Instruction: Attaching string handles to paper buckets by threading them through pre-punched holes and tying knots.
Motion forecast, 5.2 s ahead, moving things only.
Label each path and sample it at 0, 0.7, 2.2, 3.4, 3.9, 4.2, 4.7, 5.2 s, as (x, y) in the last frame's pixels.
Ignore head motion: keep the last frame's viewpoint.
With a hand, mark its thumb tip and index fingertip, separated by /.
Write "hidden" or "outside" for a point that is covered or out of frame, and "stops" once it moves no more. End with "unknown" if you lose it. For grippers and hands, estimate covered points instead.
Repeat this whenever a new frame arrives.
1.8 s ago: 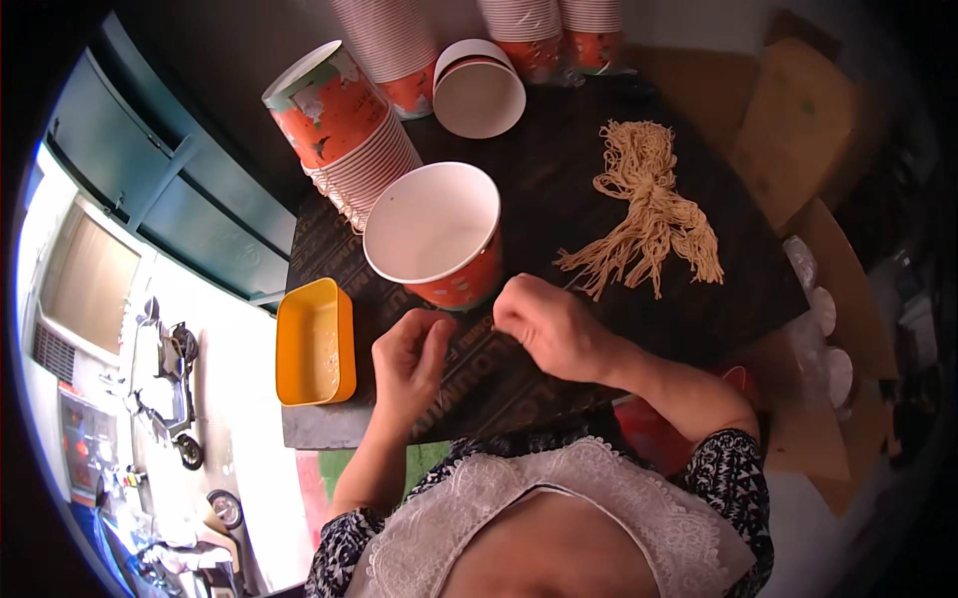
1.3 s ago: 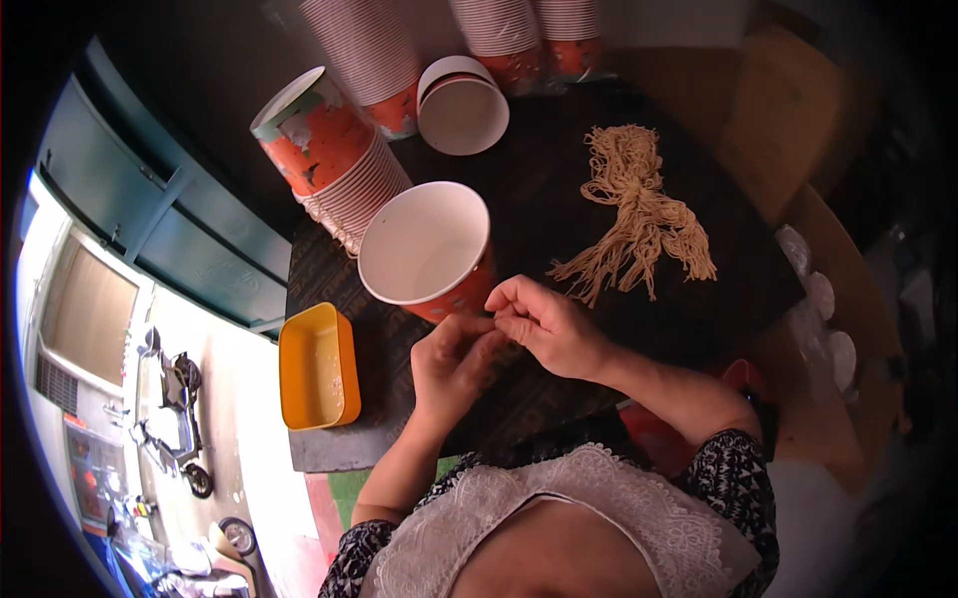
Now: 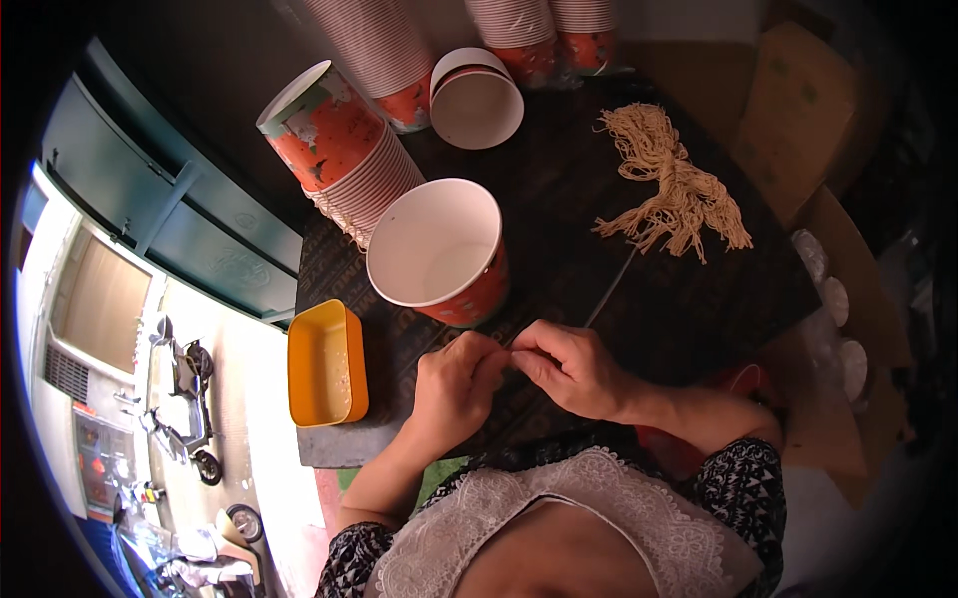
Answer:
single beige string: (606, 293) (608, 286) (602, 287) (606, 266) stops
left hand: (499, 356)/(494, 355) (429, 328)/(429, 337) (474, 267)/(477, 265) (472, 287)/(471, 279) (486, 290)/(480, 289) (480, 288)/(476, 283) (473, 296)/(472, 289) (479, 293)/(477, 292)
right hand: (516, 356)/(518, 350) (516, 281)/(536, 292) (498, 267)/(503, 270) (505, 283)/(505, 285) (511, 278)/(507, 276) stops

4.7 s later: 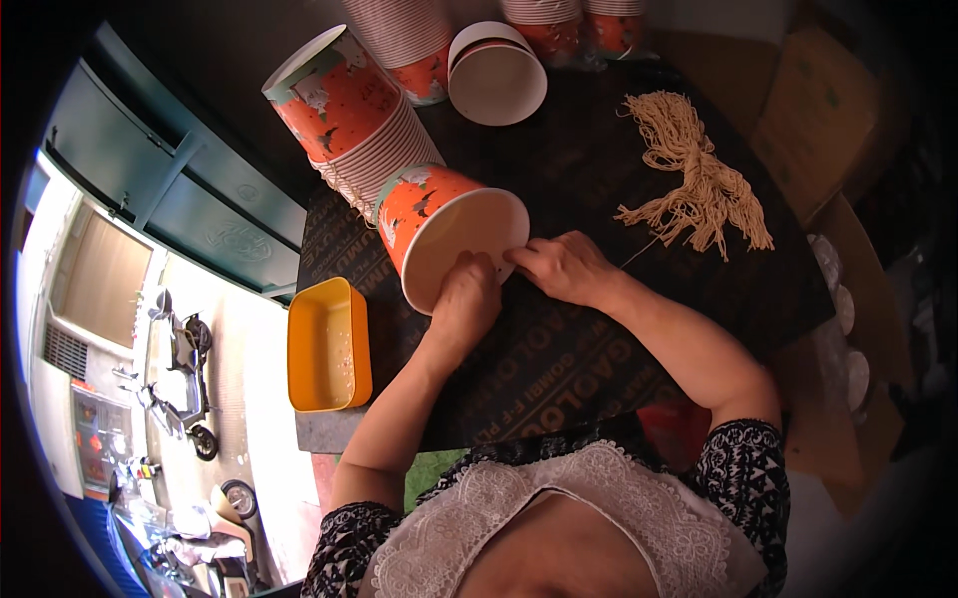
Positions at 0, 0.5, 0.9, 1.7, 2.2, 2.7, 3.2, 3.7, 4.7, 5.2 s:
orange paper bucket: (451, 236) (450, 238) (452, 233) (453, 231) (454, 228) (458, 227) (456, 226) (460, 218) (449, 230) (453, 225)
single beige string: (630, 260) (634, 257) (632, 258) (633, 269) (631, 283) (633, 285) (633, 282) (635, 282) (534, 346) (538, 350)
left hand: (487, 278)/(487, 271) (494, 275)/(492, 274) (503, 263)/(505, 269) (510, 271)/(508, 268) (509, 274)/(508, 265) (508, 281)/(510, 269) (508, 279)/(510, 269) (510, 263)/(510, 255) stops
right hand: (527, 263)/(521, 259) (526, 260)/(523, 255) (525, 266)/(519, 254) (524, 250)/(520, 257) (523, 258)/(520, 253) (520, 264)/(513, 249) (519, 262)/(521, 258) (523, 259)/(530, 253) (510, 304)/(528, 302) (526, 247)/(521, 243)

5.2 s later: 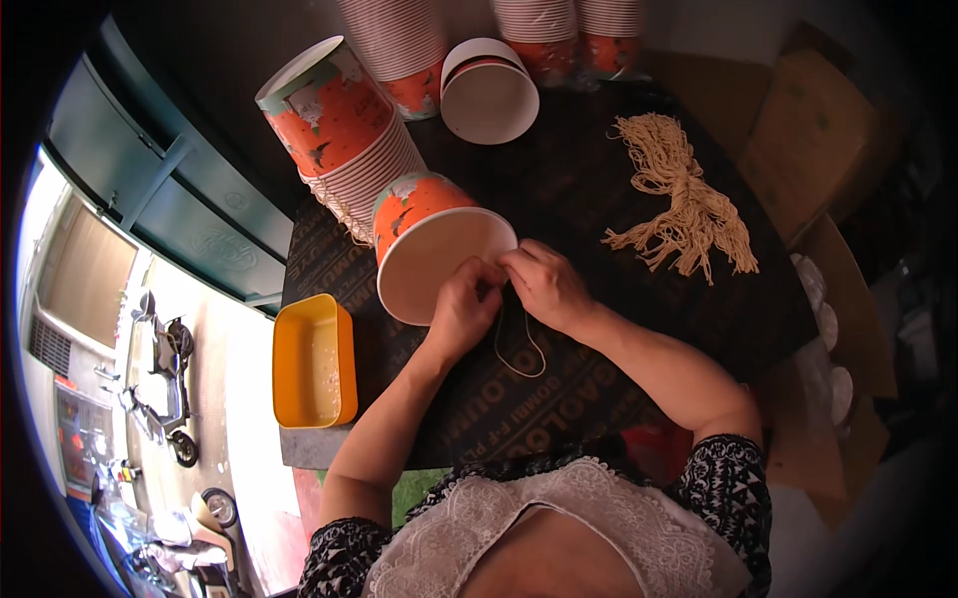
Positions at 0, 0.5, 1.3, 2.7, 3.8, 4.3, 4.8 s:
orange paper bucket: (442, 245) (442, 245) (445, 245) (442, 248) (412, 253) (390, 255) (415, 254)
single beige string: (524, 371) (524, 370) (524, 371) (522, 358) (509, 337) (503, 276) (532, 234)
left hand: (494, 290)/(495, 281) (492, 282)/(490, 270) (499, 283)/(494, 274) (489, 279)/(490, 276) (467, 265)/(466, 269) (443, 267)/(440, 277) (464, 262)/(461, 277)
right hand: (514, 269)/(509, 265) (513, 268)/(505, 260) (518, 272)/(498, 255) (525, 279)/(518, 271) (525, 322)/(527, 314) (527, 231)/(535, 224) (473, 300)/(480, 281)

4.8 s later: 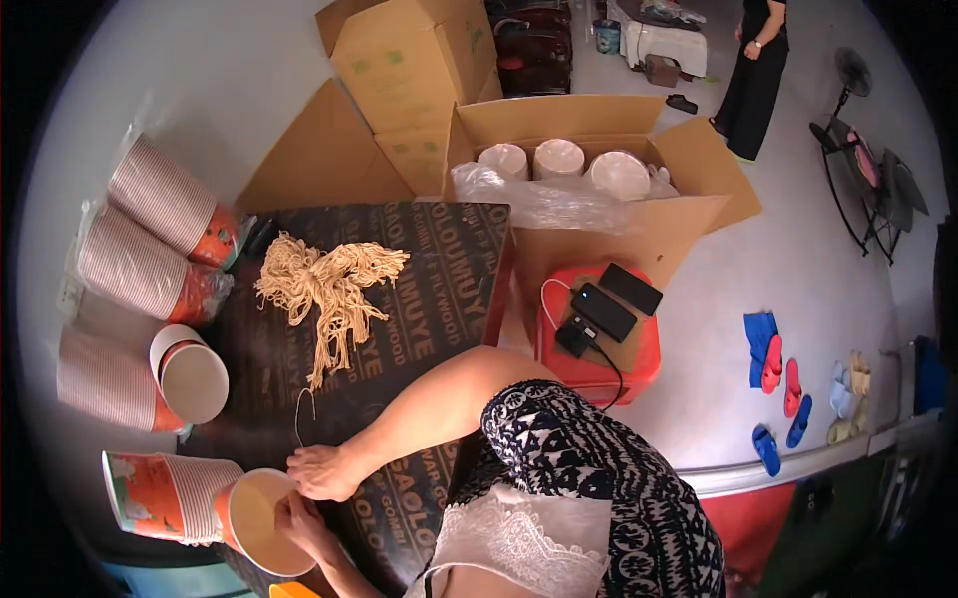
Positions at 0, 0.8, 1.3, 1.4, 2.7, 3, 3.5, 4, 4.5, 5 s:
orange paper bucket: (266, 519) (267, 522) (267, 522) (268, 521) (276, 514) (275, 507) stops
single beige string: (296, 426) (284, 453) (303, 415) (303, 422) (306, 429) (307, 425) (305, 420) (307, 414) (291, 418) (292, 426)
left hand: (289, 490)/(301, 498) (291, 492)/(300, 499) (296, 493)/(302, 500) (289, 491)/(301, 496) (301, 485)/(311, 490) (302, 486)/(309, 486) (311, 487)/(309, 484) (316, 483)/(310, 477) (303, 482)/(306, 481) (300, 477)/(306, 477)
right hand: (326, 499)/(315, 484) (266, 418)/(272, 411) (291, 493)/(295, 480) (303, 505)/(308, 490) (320, 476)/(316, 474) (321, 474)/(317, 476) (310, 478)/(308, 477) (303, 474)/(307, 471) (310, 457)/(303, 452) (311, 477)/(301, 470)

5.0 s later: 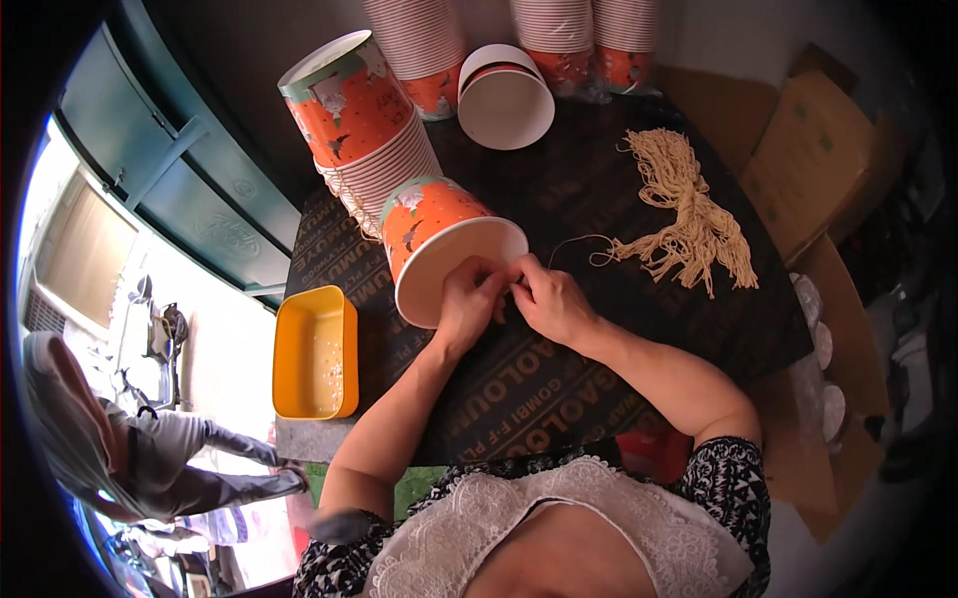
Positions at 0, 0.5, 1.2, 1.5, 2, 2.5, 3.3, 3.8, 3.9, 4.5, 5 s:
left hand: (504, 272)/(505, 277) (498, 268)/(505, 276) (499, 286)/(499, 274) (502, 287)/(503, 279) (502, 289)/(504, 283) (502, 287)/(501, 284) (503, 289)/(502, 285) (504, 291)/(502, 285) (503, 290)/(501, 284) (497, 284)/(496, 283) (478, 278)/(475, 280)
right hand: (514, 286)/(517, 272) (514, 277)/(516, 274) (514, 277)/(516, 274) (515, 275)/(518, 271) (519, 279)/(523, 279) (523, 287)/(524, 287) (520, 280)/(518, 278) (516, 282)/(520, 281) (517, 281)/(521, 281) (531, 289)/(526, 285) (520, 296)/(512, 293)

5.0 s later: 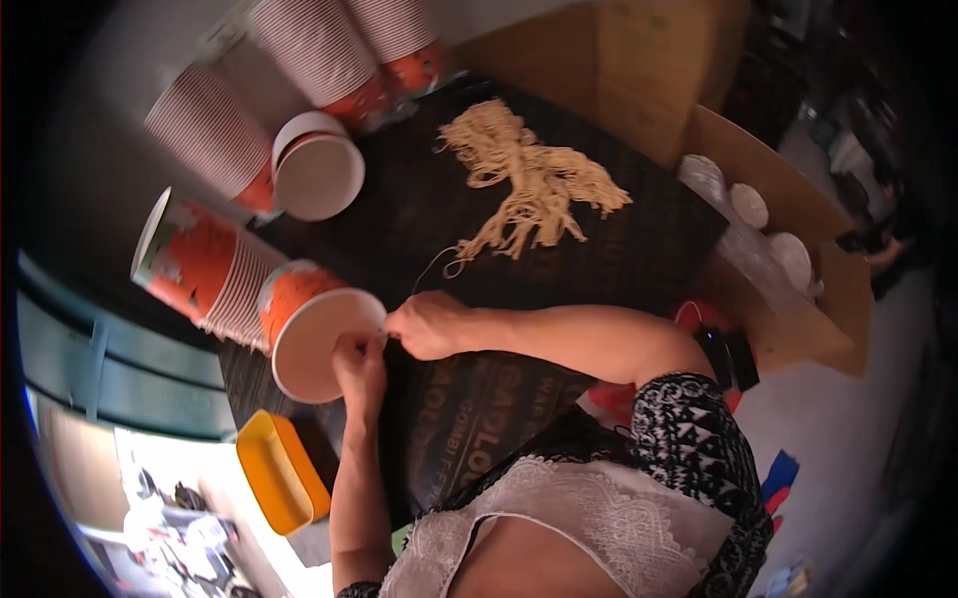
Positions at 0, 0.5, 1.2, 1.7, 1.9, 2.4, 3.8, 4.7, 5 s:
orange paper bucket: (319, 330) (318, 329) (315, 334) (313, 339) (315, 335) (318, 327) (297, 297) (292, 308) (304, 306)
single beige string: (421, 275) (420, 268) (418, 272) (420, 270) (420, 271) (423, 266) (368, 310) (385, 318) (404, 320)
left hand: (370, 339)/(370, 342) (373, 329)/(373, 342) (362, 336)/(365, 343) (361, 336)/(365, 345) (361, 336)/(367, 347) (365, 336)/(367, 345) (322, 347)/(336, 338) (331, 342)/(351, 332) (339, 342)/(360, 335)
right hand: (408, 338)/(403, 338) (385, 326)/(398, 323) (386, 334)/(395, 327) (384, 334)/(386, 331) (389, 334)/(392, 329) (382, 315)/(386, 315) (390, 313)/(389, 309) (404, 261)/(393, 254) (415, 244)/(406, 237)

